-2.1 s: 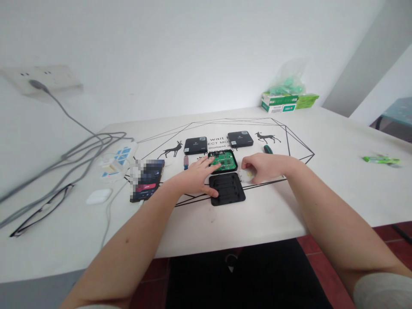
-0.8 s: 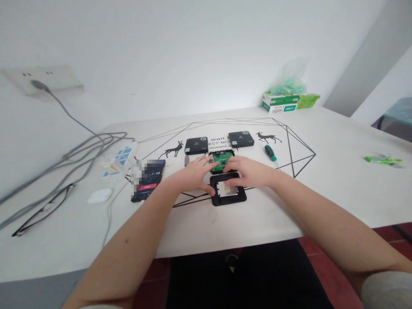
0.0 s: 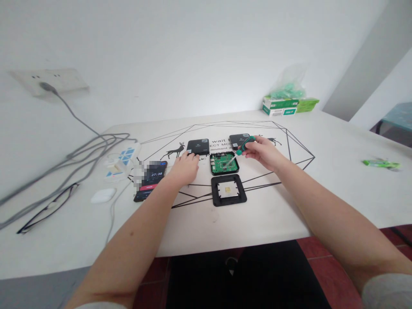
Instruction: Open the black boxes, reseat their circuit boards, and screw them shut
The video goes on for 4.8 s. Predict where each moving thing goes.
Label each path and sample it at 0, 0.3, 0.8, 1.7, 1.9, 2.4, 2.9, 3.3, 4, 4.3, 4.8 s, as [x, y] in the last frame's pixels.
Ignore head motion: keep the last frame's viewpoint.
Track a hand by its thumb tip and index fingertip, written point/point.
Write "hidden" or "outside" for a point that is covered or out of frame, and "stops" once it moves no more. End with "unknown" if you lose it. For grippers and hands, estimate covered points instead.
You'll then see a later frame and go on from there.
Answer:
green and black screwdriver: [243, 148] [224, 156] [219, 161] [225, 153] [229, 150] [233, 147] [226, 155] [225, 156] [236, 144] stops
left hand: [196, 165]/[199, 158] [197, 166]/[193, 160] [197, 166]/[195, 162] [199, 163]/[198, 159] [203, 159]/[202, 157] [204, 158]/[204, 158] [197, 161]/[199, 162] [198, 163]/[200, 162] [207, 158]/[207, 157] stops
right hand: [243, 146]/[248, 145] [223, 161]/[228, 154] [218, 166]/[218, 160] [223, 158]/[226, 153] [230, 150]/[234, 147] [234, 147]/[240, 145] [224, 160]/[226, 153] [222, 160]/[223, 153] [236, 142]/[241, 142] [237, 142]/[242, 142] [240, 141]/[244, 142]

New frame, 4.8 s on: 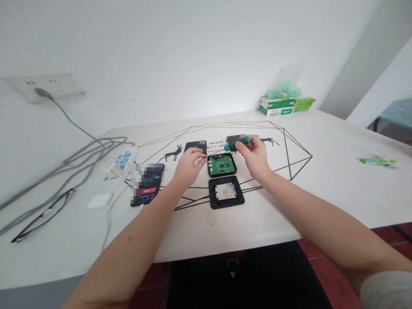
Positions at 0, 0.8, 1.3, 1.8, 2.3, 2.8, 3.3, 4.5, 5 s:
green and black screwdriver: [234, 145] [235, 145] [238, 145] [237, 146] [234, 145] [214, 161] stops
left hand: [204, 158]/[206, 159] [209, 160]/[209, 159] [215, 163]/[212, 166] [215, 167]/[214, 170] [216, 173]/[217, 175] [218, 187]/[219, 189] [216, 187]/[218, 189] unknown
right hand: [236, 142]/[241, 143] [237, 143]/[242, 142] [240, 141]/[242, 139] [238, 142]/[240, 140] [235, 147]/[238, 128] [218, 166]/[208, 146] [215, 167]/[209, 150] [216, 162]/[216, 151] [219, 157]/[214, 150]

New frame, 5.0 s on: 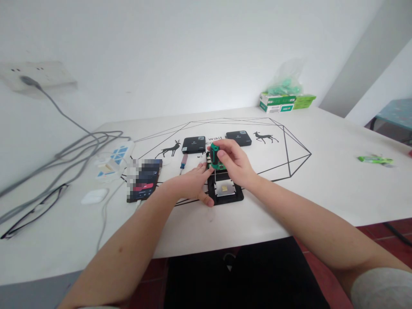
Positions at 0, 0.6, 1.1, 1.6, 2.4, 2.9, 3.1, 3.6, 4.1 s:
green and black screwdriver: [214, 156] [218, 156] [218, 157] [216, 157] [215, 157] [215, 159] [219, 156] [216, 158] [225, 152]
right hand: [218, 153]/[213, 145] [213, 158]/[215, 145] [216, 157]/[217, 148] [217, 157]/[213, 148] [219, 153]/[215, 146] [222, 157]/[215, 151] [220, 156]/[222, 149] [220, 157]/[214, 148] [221, 153]/[224, 139]

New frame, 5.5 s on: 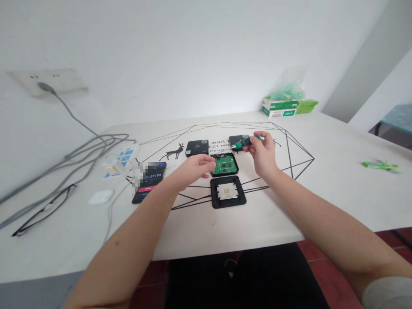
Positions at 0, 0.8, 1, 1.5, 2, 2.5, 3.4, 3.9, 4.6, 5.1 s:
green and black screwdriver: [245, 142] [244, 145] [245, 145] [244, 145] [247, 143] [246, 143] [235, 148] [218, 167] stops
left hand: [219, 166]/[216, 165] [216, 162]/[215, 164] [217, 162]/[216, 164] [221, 165]/[216, 169] [222, 165]/[216, 169] [222, 166]/[217, 169] [224, 191]/[223, 191] [218, 198]/[221, 200] [215, 185]/[221, 174] unknown
right hand: [250, 137]/[257, 135] [250, 138]/[255, 136] [250, 137]/[254, 136] [249, 139]/[249, 135] [251, 136]/[251, 131] [250, 137]/[250, 132] [233, 150]/[238, 134] [218, 171]/[214, 156] [218, 175]/[212, 164] [219, 168]/[217, 160]

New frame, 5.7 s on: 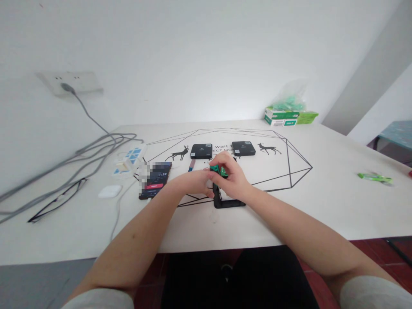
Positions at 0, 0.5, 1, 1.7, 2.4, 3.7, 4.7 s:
green and black screwdriver: [215, 174] [221, 175] [227, 170] [224, 171] [225, 170] [224, 171] [233, 154]
left hand: [212, 196]/[214, 186] [213, 196]/[215, 184] [213, 196]/[216, 177] [212, 196]/[217, 177] [213, 196]/[216, 174] [213, 196]/[219, 175] [213, 196]/[214, 174]
right hand: [209, 172]/[210, 167] [226, 171]/[218, 166] [219, 171]/[226, 162] [225, 169]/[225, 164] [231, 164]/[224, 160] [228, 164]/[220, 163] [230, 152]/[234, 142]

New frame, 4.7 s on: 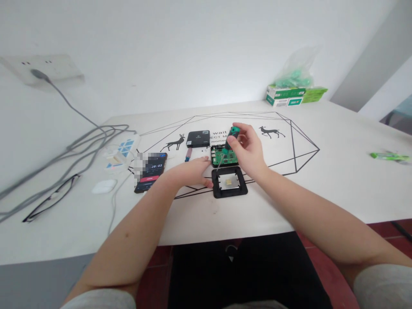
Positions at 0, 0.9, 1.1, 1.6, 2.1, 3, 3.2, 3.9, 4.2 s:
green and black screwdriver: [231, 140] [225, 145] [230, 137] [240, 133] [241, 133] [241, 132] [241, 131] [237, 137] [239, 134]
left hand: [212, 186]/[213, 163] [212, 186]/[212, 169] [204, 155]/[202, 159] [207, 147]/[213, 148] [212, 151]/[215, 152] [214, 150]/[212, 155] [216, 151]/[213, 156] [234, 178]/[235, 180] [233, 177]/[233, 178]
right hand: [228, 138]/[232, 127] [223, 146]/[229, 141] [230, 136]/[240, 132] [243, 124]/[251, 126] [245, 124]/[251, 125] [244, 123]/[252, 124] [244, 122]/[251, 120] [232, 144]/[232, 125] [236, 139]/[234, 121]

